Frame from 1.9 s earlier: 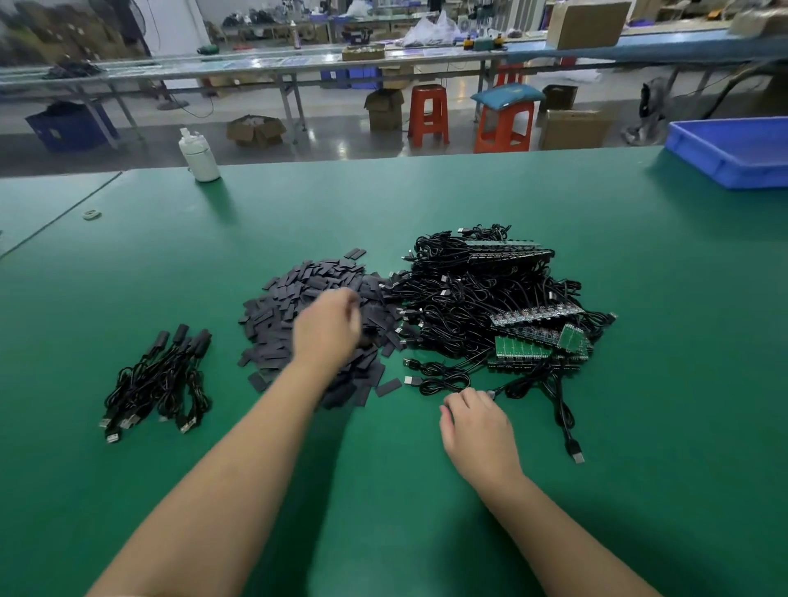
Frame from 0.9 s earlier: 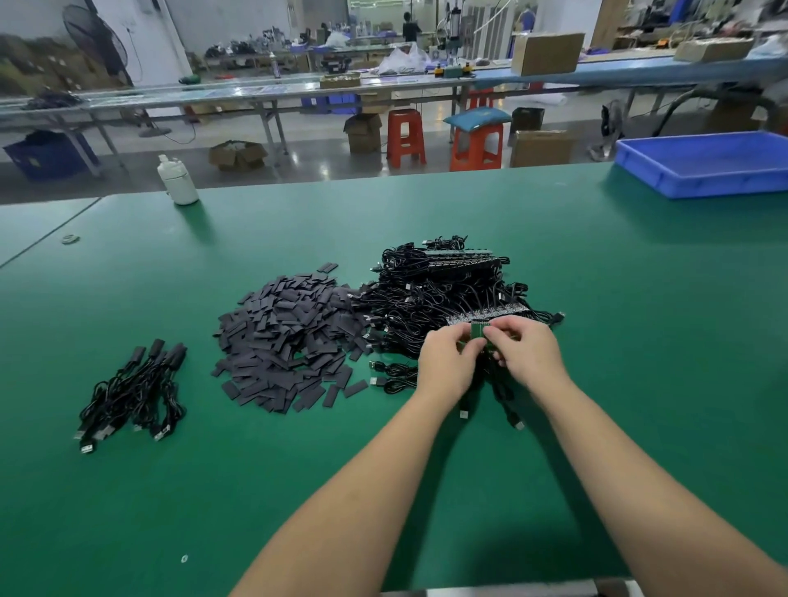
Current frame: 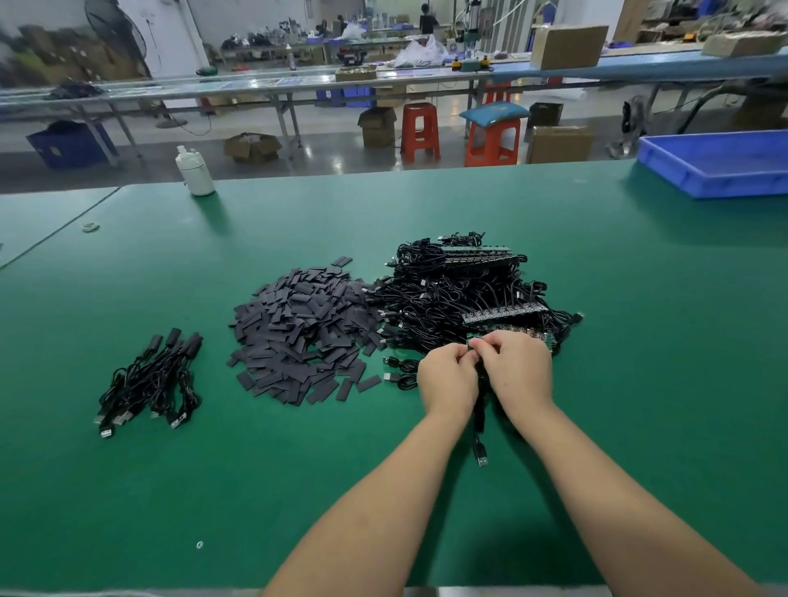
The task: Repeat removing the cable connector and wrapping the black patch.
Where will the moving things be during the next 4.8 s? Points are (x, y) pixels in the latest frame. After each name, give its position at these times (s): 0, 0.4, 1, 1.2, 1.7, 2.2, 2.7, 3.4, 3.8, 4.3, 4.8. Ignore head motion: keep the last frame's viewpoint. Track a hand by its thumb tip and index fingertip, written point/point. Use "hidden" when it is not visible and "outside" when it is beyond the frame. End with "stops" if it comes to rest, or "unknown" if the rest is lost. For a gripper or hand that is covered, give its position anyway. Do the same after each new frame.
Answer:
black USB cable with small green board: (479, 418) (453, 403) (456, 429) (454, 449) stops
flat black sleeve: (368, 383) (368, 383) (359, 387) (356, 388) (349, 392) (388, 408) (376, 397) (376, 405) (375, 413) (382, 417) (390, 420)
left hand: (470, 350)/(467, 375) (445, 353)/(441, 364) (418, 369)/(413, 373) (385, 375)/(387, 386) (344, 395)/(335, 396) (387, 411)/(392, 407) (375, 400)/(377, 390) (372, 407)/(377, 398) (373, 415)/(379, 403) (382, 421)/(387, 410) (388, 412)/(388, 423)
right hand: (477, 338)/(475, 351) (524, 333)/(527, 351) (414, 363)/(406, 388) (402, 392)/(398, 409) (400, 406)/(395, 419) (390, 411)/(395, 421) (404, 399)/(396, 418) (397, 412)/(393, 432) (397, 417)/(395, 437) (395, 416)/(394, 437) (395, 410)/(390, 430)

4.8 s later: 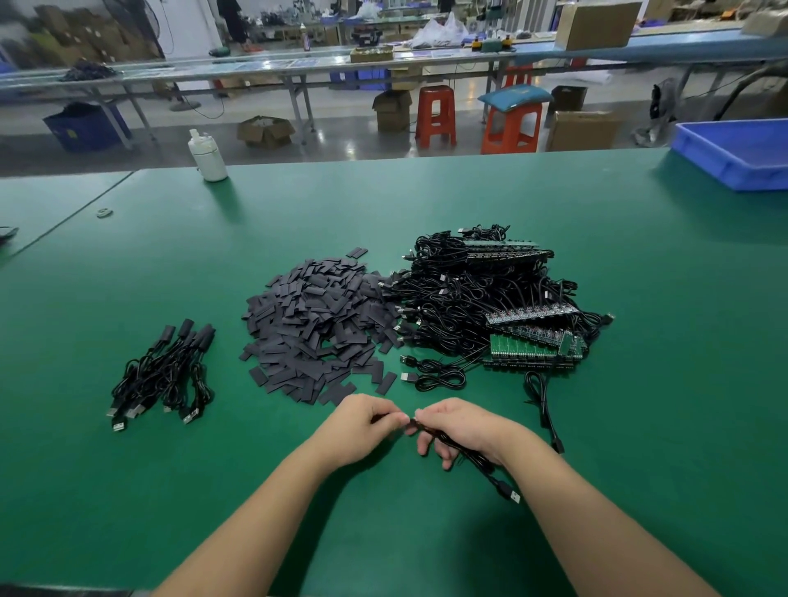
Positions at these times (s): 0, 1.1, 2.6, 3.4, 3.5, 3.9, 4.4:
black USB cable with small green board: (473, 458) (478, 464) (475, 452) (234, 411) (209, 390) (211, 365) (190, 367)
flat black sleeve: (408, 423) (409, 429) (421, 395) (252, 352) (230, 337) (211, 332) (208, 331)
left hand: (406, 416)/(406, 427) (412, 425)/(417, 418) (425, 400)/(424, 414) (254, 359)/(256, 364) (229, 345)/(226, 348) (206, 344)/(197, 336) (210, 378)/(209, 351)
right hand: (413, 413)/(407, 434) (414, 427)/(412, 441) (433, 404)/(425, 402) (468, 387)/(462, 397) (469, 390)/(461, 400) (469, 389)/(472, 409) (468, 391)/(468, 412)

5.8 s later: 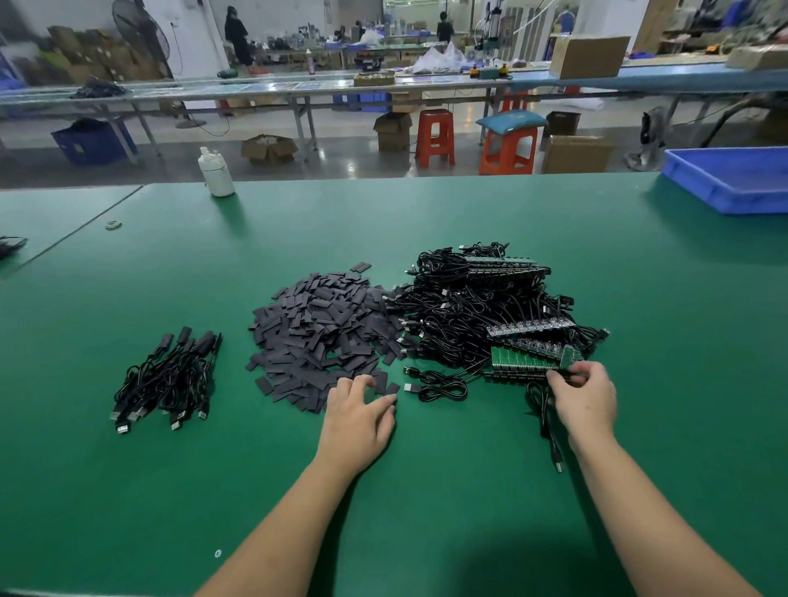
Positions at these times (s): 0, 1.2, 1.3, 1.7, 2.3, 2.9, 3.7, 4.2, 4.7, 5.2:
black USB cable with small green board: (543, 409) (500, 418) (499, 414) (443, 415) (464, 435) (465, 440) stops
flat black sleeve: (390, 390) (401, 400) (411, 398) (415, 404) (407, 413) (400, 414) (404, 418) (416, 419) (423, 414) (424, 418)
left hand: (387, 408)/(388, 398) (391, 403)/(400, 390) (404, 402)/(410, 390) (423, 407)/(421, 409) (408, 414)/(413, 400) (398, 416)/(403, 403) (403, 421)/(408, 406) (417, 422)/(420, 407) (422, 417)/(429, 407) (425, 421)/(430, 410)
right hand: (550, 370)/(567, 368) (426, 411)/(420, 411) (427, 409)/(430, 411) (437, 415)/(437, 413) (434, 416)/(427, 408) (431, 420)/(420, 415) (432, 421)/(420, 417) (431, 421)/(423, 419) (433, 416)/(423, 420) (433, 420)/(431, 435)

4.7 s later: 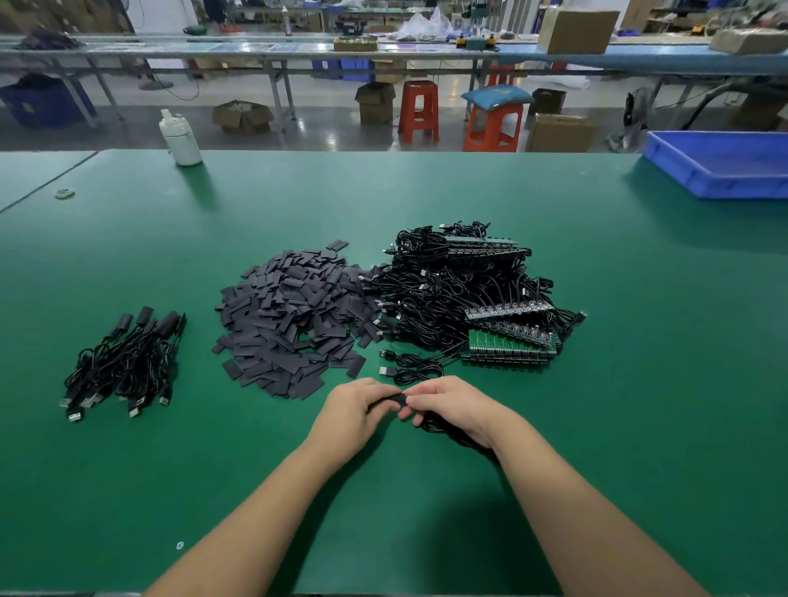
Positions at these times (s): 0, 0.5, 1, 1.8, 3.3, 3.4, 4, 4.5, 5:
black USB cable with small green board: (445, 426) (444, 428) (442, 427) (441, 429) (442, 430) (442, 435) (350, 395) (182, 368) (176, 354)
flat black sleeve: (398, 399) (398, 402) (402, 402) (404, 400) (404, 390) (401, 384) (354, 363) (190, 311) hidden
left hand: (397, 401)/(403, 391) (399, 406)/(405, 394) (397, 399)/(403, 387) (388, 397)/(403, 375) (398, 385)/(398, 370) (395, 381)/(396, 364) (349, 382)/(358, 390) (196, 343)/(184, 352) (235, 321)/(235, 304)
right hand: (407, 401)/(397, 404) (407, 405)/(405, 420) (416, 403)/(400, 382) (416, 405)/(404, 403) (415, 399)/(401, 398) (405, 397)/(396, 401) (374, 374)/(379, 369) (435, 394)/(443, 388) (436, 390)/(441, 386)

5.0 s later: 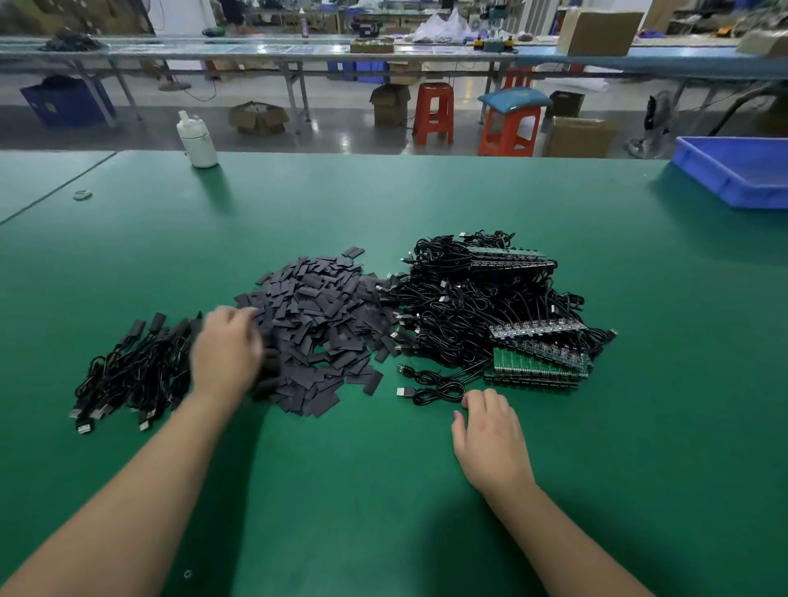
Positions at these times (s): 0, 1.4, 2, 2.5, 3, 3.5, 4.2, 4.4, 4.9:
green circuit board strip with black cables: (537, 327) (556, 161) (550, 372) (534, 370) (532, 381) (530, 382) (539, 360) stops
black USB cable with small green board: hidden (487, 205) (482, 430) (479, 437) (478, 440) (481, 446) (454, 413) (451, 419) (457, 438)
left hand: (249, 332)/(250, 315) (437, 403)/(413, 363) (433, 398)/(411, 364) (489, 370)/(487, 388) (484, 363)/(480, 381) (486, 358)/(480, 383) (437, 346)/(443, 339) (423, 348)/(429, 341) (413, 358)/(410, 377)
right hand: (457, 411)/(463, 407) (554, 169)/(558, 164) (541, 368)/(533, 359) (514, 362)/(513, 361) (486, 357)/(498, 362) (490, 351)/(500, 357) (444, 376)/(443, 379) (439, 372)/(434, 384) (425, 373)/(427, 383)

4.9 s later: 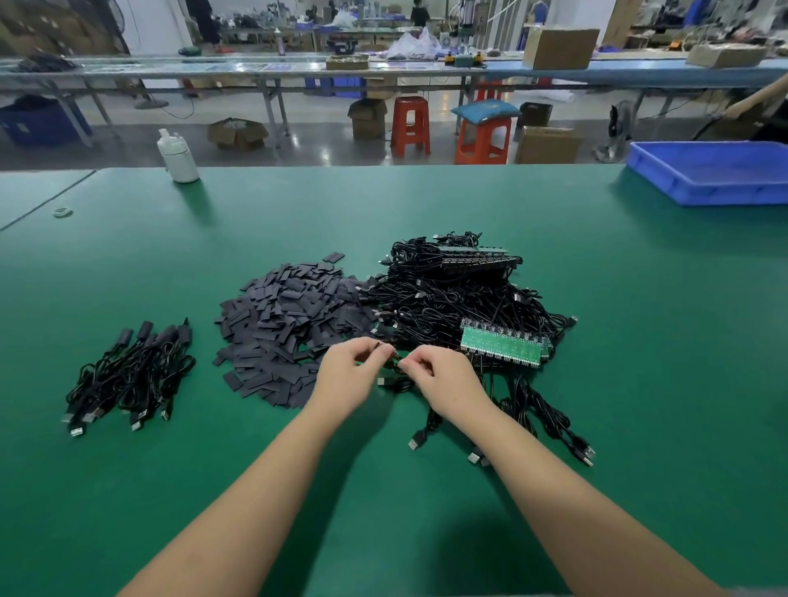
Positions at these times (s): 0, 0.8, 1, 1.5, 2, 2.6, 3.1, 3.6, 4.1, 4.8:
black USB cable with small green board: (431, 416) (429, 450) (433, 446) (431, 450) (432, 453) (437, 447) (435, 444) (432, 440) (436, 441) (439, 447)
flat black sleeve: (233, 380) (233, 380) (233, 380) (233, 384) (222, 395) (253, 390) (387, 404) (379, 397) (368, 393) (365, 396)
left hand: (388, 346)/(387, 364) (368, 395)/(365, 406) (299, 355)/(305, 363) (222, 396)/(231, 376) (226, 402)/(220, 395) (264, 388)/(258, 391) (373, 408)/(376, 403) (377, 403)/(376, 392) (365, 402)/(368, 394) (361, 405)/(366, 397)
right hand: (400, 360)/(403, 369) (373, 396)/(371, 413) (386, 394)/(381, 412) (379, 398)/(370, 410) (382, 397)/(373, 402) (386, 392)/(383, 397) (391, 399)/(395, 393) (397, 385)/(392, 394) (392, 394)/(393, 410) (389, 406)/(392, 423)

